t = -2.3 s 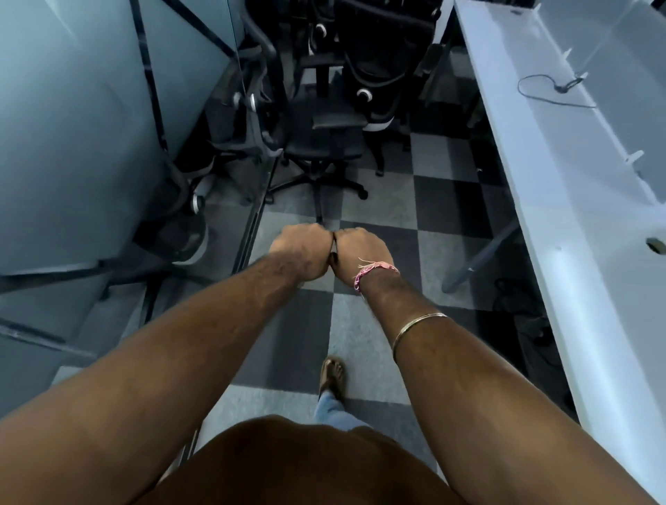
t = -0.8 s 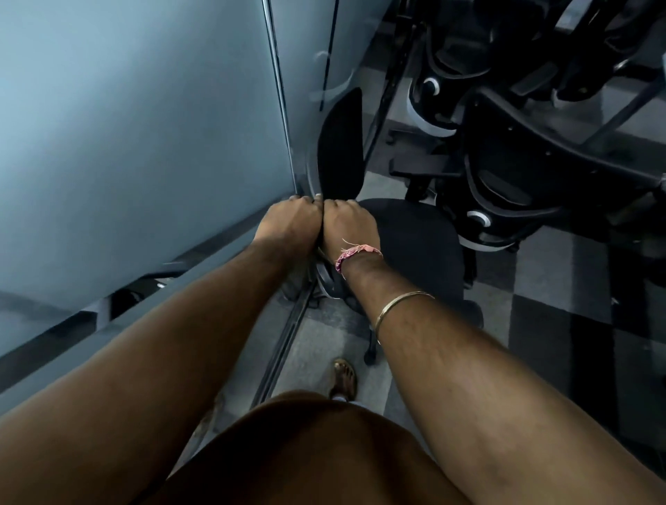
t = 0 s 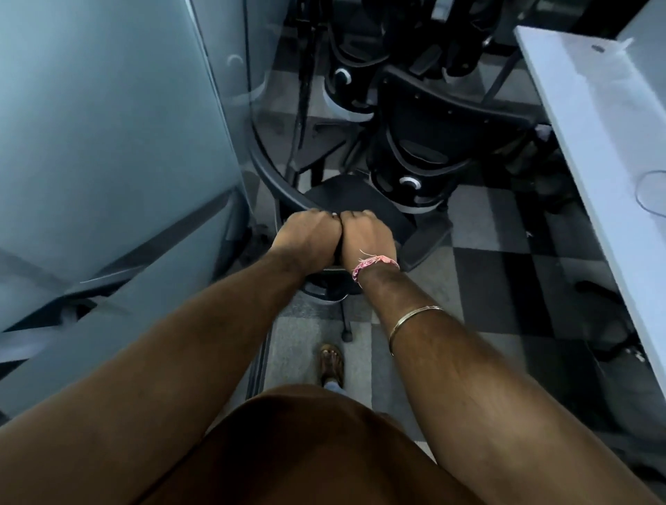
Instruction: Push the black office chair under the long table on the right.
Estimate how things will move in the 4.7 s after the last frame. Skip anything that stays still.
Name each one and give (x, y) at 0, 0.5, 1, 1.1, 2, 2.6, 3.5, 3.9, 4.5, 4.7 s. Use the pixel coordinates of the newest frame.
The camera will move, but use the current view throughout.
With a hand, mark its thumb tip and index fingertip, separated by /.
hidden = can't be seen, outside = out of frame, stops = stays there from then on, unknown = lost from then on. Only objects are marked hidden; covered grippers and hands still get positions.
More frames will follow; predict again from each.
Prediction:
black office chair: (343, 219) (348, 225) (349, 229) (349, 229) (374, 255) (430, 311) outside outside outside outside
left hand: (331, 235)/(332, 226) (358, 236)/(358, 220) (363, 235)/(358, 217) (369, 237)/(364, 220) (404, 290)/(394, 283) (454, 401)/(445, 383) outside outside outside outside
right hand: (348, 224)/(345, 223) (371, 224)/(366, 219) (368, 228)/(366, 227) (373, 229)/(373, 231) (414, 286)/(416, 281) (457, 390)/(467, 396) outside outside outside outside

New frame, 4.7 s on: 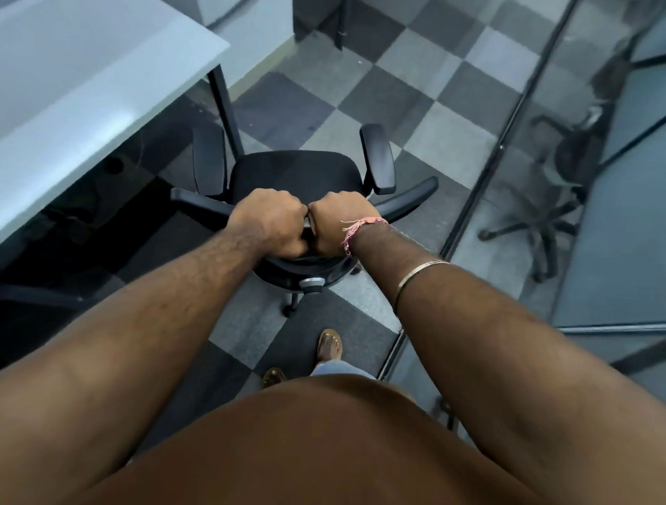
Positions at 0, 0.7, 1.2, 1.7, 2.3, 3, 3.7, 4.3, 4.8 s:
black office chair: (300, 200) (392, 128) (440, 67) outside outside outside outside outside outside
left hand: (306, 235)/(292, 228) (384, 157)/(374, 150) (431, 93)/(424, 83) (450, 20)/(447, 16) outside outside outside outside outside
right hand: (312, 229)/(319, 225) (385, 152)/(394, 155) (434, 90)/(440, 94) (451, 21)/(459, 27) outside outside outside outside outside

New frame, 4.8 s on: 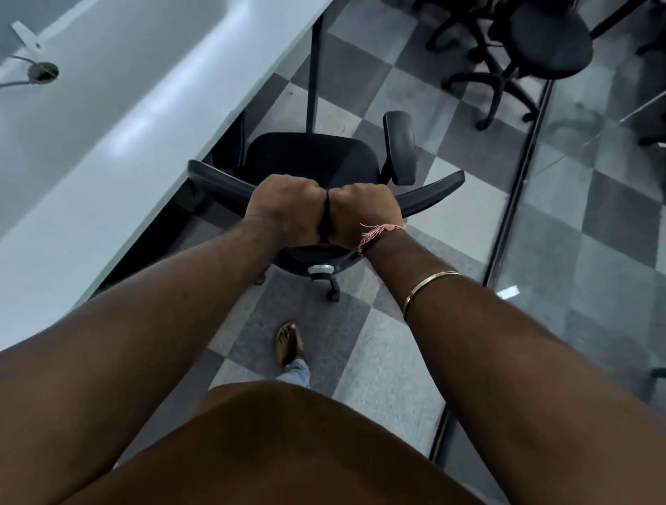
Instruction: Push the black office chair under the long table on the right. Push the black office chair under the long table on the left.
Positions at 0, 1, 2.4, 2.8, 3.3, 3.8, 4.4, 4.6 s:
black office chair: (317, 185) (336, 100) (336, 81) (319, 72) (319, 74) (329, 84) (316, 69) (316, 69)
left hand: (325, 223)/(312, 216) (399, 85)/(386, 83) (416, 37)/(411, 37) (368, 12)/(363, 12) (372, 12)/(366, 10) (380, 14)/(370, 7) (387, 90)/(370, 94) (379, 154)/(366, 165)
right hand: (329, 217)/(341, 217) (394, 84)/(399, 76) (416, 29)/(412, 26) (369, 5)/(368, 0) (372, 10)/(371, 1) (381, 13)/(371, 0) (388, 93)/(365, 88) (376, 159)/(356, 158)

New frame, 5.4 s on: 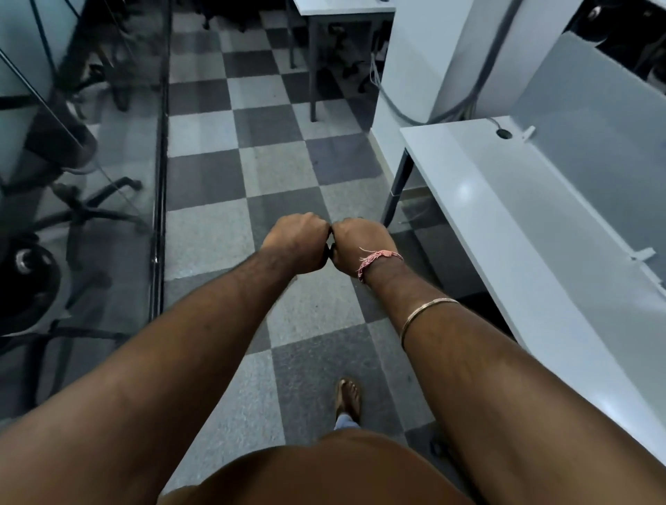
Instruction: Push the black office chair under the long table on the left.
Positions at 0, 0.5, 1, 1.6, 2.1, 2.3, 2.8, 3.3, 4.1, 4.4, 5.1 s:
black office chair: (224, 10) (224, 10) (224, 10) (224, 10) (224, 10) (224, 10) (224, 10) (224, 10) (224, 10) (224, 10) outside
left hand: (326, 242)/(322, 236) (307, 140)/(303, 136) (247, 59)/(247, 55) outside outside outside outside outside outside outside outside
right hand: (334, 244)/(337, 237) (314, 140)/(315, 136) (254, 56)/(255, 52) outside outside outside outside outside outside outside outside

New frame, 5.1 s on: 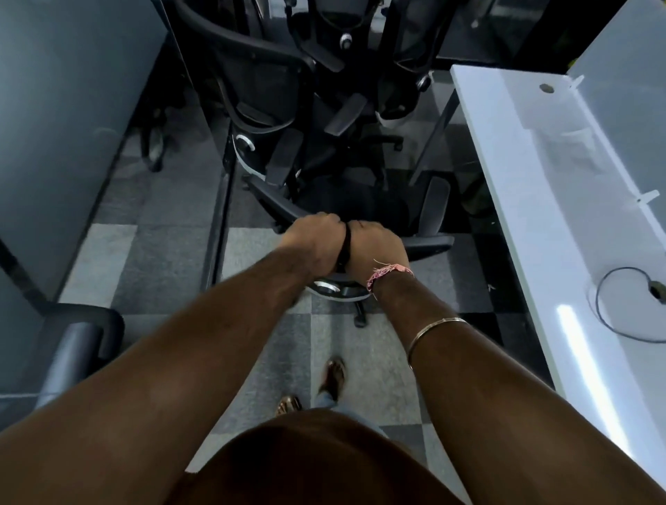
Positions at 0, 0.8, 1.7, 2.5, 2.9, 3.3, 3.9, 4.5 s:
black office chair: (352, 224) (343, 196) (377, 284) (416, 460) outside outside outside outside
left hand: (335, 245)/(338, 232) (336, 244)/(328, 237) (347, 336)/(342, 323) (351, 486)/(349, 470) outside/(323, 494) outside outside outside
right hand: (346, 248)/(351, 237) (342, 233)/(344, 239) (359, 327)/(363, 329) (366, 501)/outside outside outside outside outside

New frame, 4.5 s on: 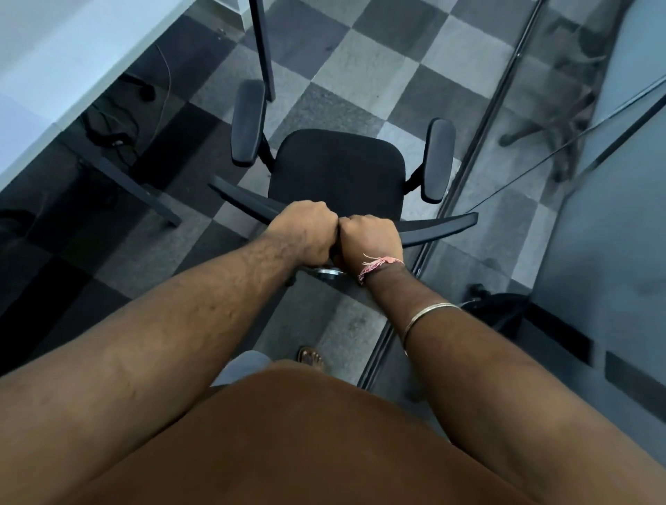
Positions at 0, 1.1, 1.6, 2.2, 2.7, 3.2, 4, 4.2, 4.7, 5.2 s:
black office chair: (338, 196) outside outside outside outside outside outside outside outside outside
left hand: (325, 241)/(319, 241) (427, 25)/(423, 11) outside outside outside outside outside outside outside outside
right hand: (340, 243)/(347, 243) (431, 24)/(439, 30) outside outside outside outside outside outside outside outside

